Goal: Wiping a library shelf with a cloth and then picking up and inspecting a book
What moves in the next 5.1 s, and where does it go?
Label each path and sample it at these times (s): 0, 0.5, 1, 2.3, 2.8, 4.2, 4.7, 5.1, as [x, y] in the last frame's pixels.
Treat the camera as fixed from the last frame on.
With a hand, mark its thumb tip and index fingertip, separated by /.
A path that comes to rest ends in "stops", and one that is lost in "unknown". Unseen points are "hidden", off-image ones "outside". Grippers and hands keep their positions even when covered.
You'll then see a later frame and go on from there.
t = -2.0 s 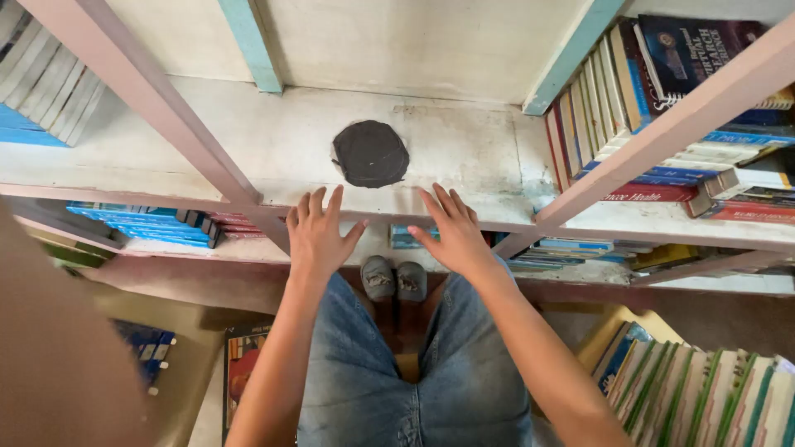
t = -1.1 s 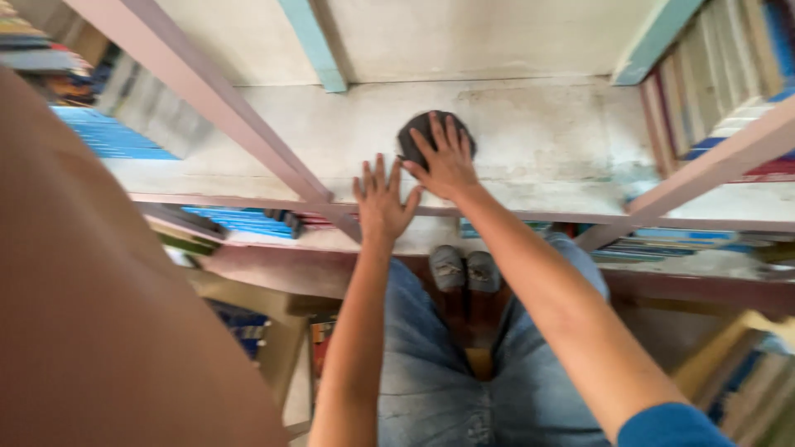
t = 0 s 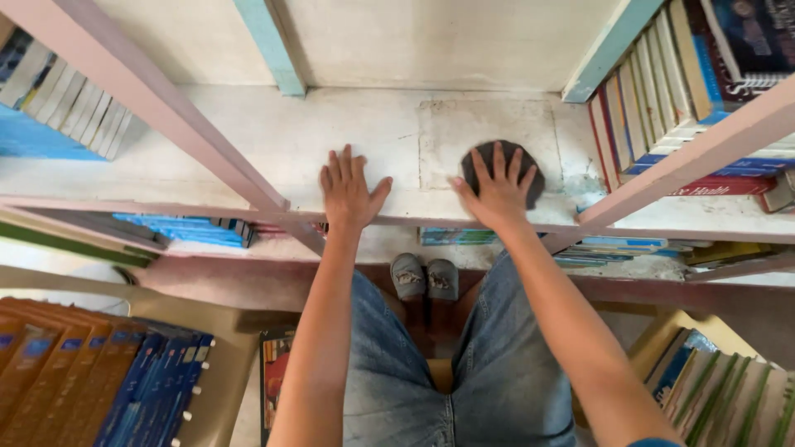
round dark gray cloth: [502, 174] [458, 165] [513, 139] [491, 124] [434, 126] [566, 117] [567, 145] [524, 136]
left hand: [390, 184]/[361, 163] [385, 183]/[368, 154] [388, 177]/[366, 150] [381, 173]/[358, 148] [371, 170]/[360, 150] stops
right hand: [456, 181]/[473, 153] [430, 173]/[428, 148] [480, 130]/[512, 110] [456, 127]/[475, 97] [405, 138]/[408, 112] [545, 110]/[568, 104] [540, 136]/[568, 121] [495, 132]/[512, 112]

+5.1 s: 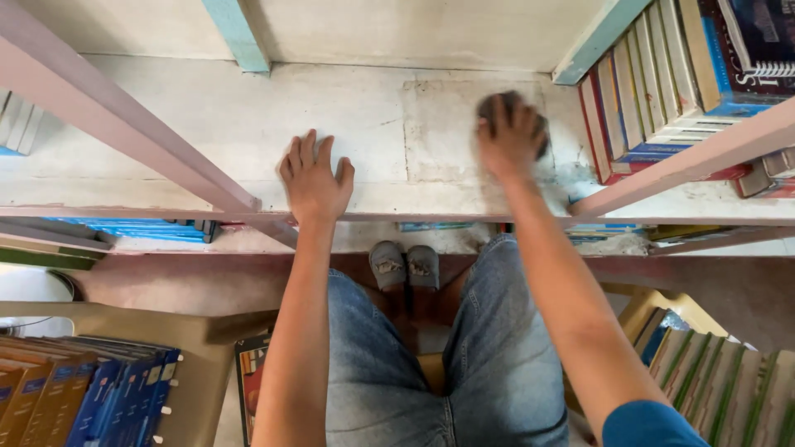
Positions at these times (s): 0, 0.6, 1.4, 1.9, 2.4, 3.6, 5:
round dark gray cloth: [512, 125] [478, 179] [395, 185] [547, 155] [389, 189] [419, 178] [384, 186]
left hand: [347, 163]/[331, 140] [345, 165]/[331, 140] [350, 162]/[329, 141] [352, 159]/[332, 141] [351, 152]/[328, 134] [359, 156]/[328, 135] [326, 152]/[307, 133]
right hand: [480, 120]/[496, 98] [451, 184]/[451, 156] [365, 198]/[363, 167] [522, 153]/[535, 129] [361, 210]/[356, 185] [399, 195]/[389, 169] [359, 209]/[348, 176]

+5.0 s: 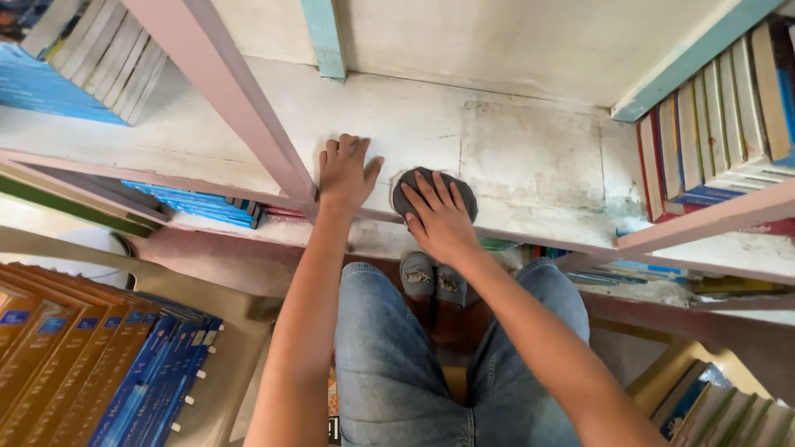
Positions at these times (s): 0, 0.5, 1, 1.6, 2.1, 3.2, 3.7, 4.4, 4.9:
round dark gray cloth: [434, 199] [406, 139] [384, 105] [392, 178] [395, 131] [396, 138] [528, 150] [469, 172] [468, 197]
left hand: [382, 162]/[366, 143] [367, 149]/[359, 141] [369, 145]/[349, 135] [360, 148]/[357, 135] [370, 152]/[357, 131] [364, 151]/[351, 126] [377, 166]/[359, 139] [373, 158]/[360, 137] [370, 155]/[363, 140]
right hand: [407, 218]/[401, 186] [374, 159]/[374, 128] [351, 119]/[355, 92] [364, 201]/[361, 178] [365, 147]/[363, 118] [366, 150]/[365, 119] [497, 157]/[501, 131] [443, 174]/[448, 150] [436, 206]/[439, 178]

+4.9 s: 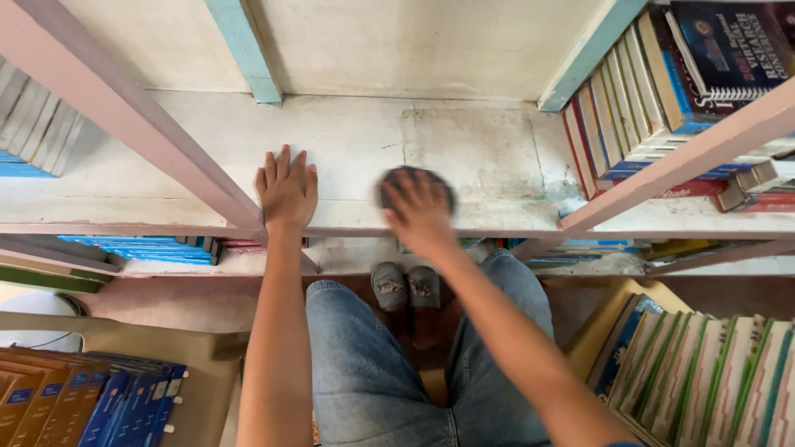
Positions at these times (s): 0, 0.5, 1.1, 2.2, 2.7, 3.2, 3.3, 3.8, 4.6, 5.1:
round dark gray cloth: [416, 197] [523, 179] [343, 176] [319, 186] stops
teal and yellow Elements of Language textbook: hidden hidden hidden outside outside outside outside outside [791, 435] [783, 416]
left hand: [313, 169]/[305, 155] [315, 169]/[305, 155] [305, 170]/[302, 155] [421, 265]/[383, 220] [550, 301]/[529, 232] outside outside outside [739, 430]/[723, 384] [723, 420]/[705, 375]
right hand: [385, 211]/[384, 183] [486, 176]/[502, 155] [311, 199]/[311, 164] [471, 268]/[493, 219] [599, 321]/[664, 274] outside outside outside outside outside

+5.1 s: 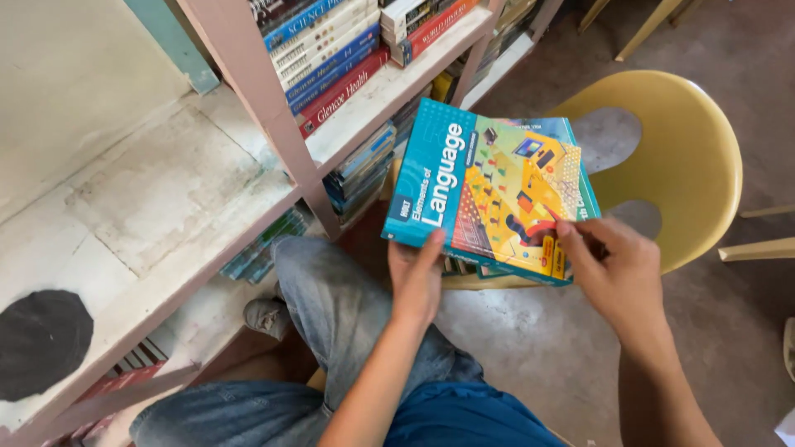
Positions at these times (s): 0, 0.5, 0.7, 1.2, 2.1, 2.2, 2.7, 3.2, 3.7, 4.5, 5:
round dark gray cloth: [38, 343] [38, 343] [38, 343] [38, 343] [38, 343] [38, 343] [38, 343] [41, 340] [203, 346] [221, 320] [267, 367]
teal and yellow Elements of Language textbook: [487, 192] [485, 200] [467, 216] [350, 279] [262, 325] [269, 327] [284, 352] [285, 346] [284, 345] [261, 357] [252, 358]
left hand: [439, 238]/[420, 213] [459, 250]/[445, 234] [422, 264]/[412, 244] [251, 355]/[254, 327] [179, 357]/[170, 352] [188, 360]/[179, 356] [213, 390]/[189, 387] [85, 345]/[61, 350] [221, 373]/[218, 370] [218, 429]/[183, 414] [207, 444]/[183, 417]
right hand: [567, 230]/[569, 234] [553, 208]/[577, 170] [551, 206]/[555, 164] [425, 282]/[401, 246] [291, 328]/[288, 296] [296, 332]/[296, 303] [320, 354]/[312, 319] [327, 327]/[314, 313] [324, 295]/[311, 292] [204, 375]/[175, 339] [277, 421]/[235, 395]

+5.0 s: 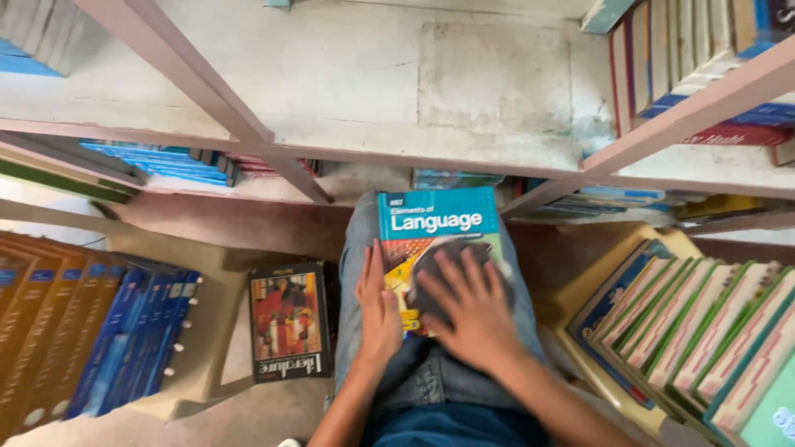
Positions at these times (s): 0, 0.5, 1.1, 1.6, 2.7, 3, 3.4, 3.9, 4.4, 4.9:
round dark gray cloth: [457, 281] [440, 217] [454, 263] [435, 252] [466, 285] [464, 251] [442, 221] [501, 274] [498, 275] [494, 281]
left hand: [391, 289]/[377, 247] [387, 292]/[379, 244] [388, 293]/[379, 245] [389, 296]/[379, 247] [421, 292]/[407, 249] [443, 308]/[410, 255] [431, 303]/[394, 251] [423, 289]/[377, 255] [414, 292]/[381, 255] [415, 294]/[419, 258]
right hand: [423, 321]/[421, 274] [399, 246]/[401, 203] [411, 301]/[411, 250] [394, 288]/[389, 239] [427, 323]/[423, 282] [423, 286]/[420, 240] [406, 251]/[402, 208] [486, 301]/[492, 263] [477, 298]/[509, 244] [486, 286]/[502, 255]

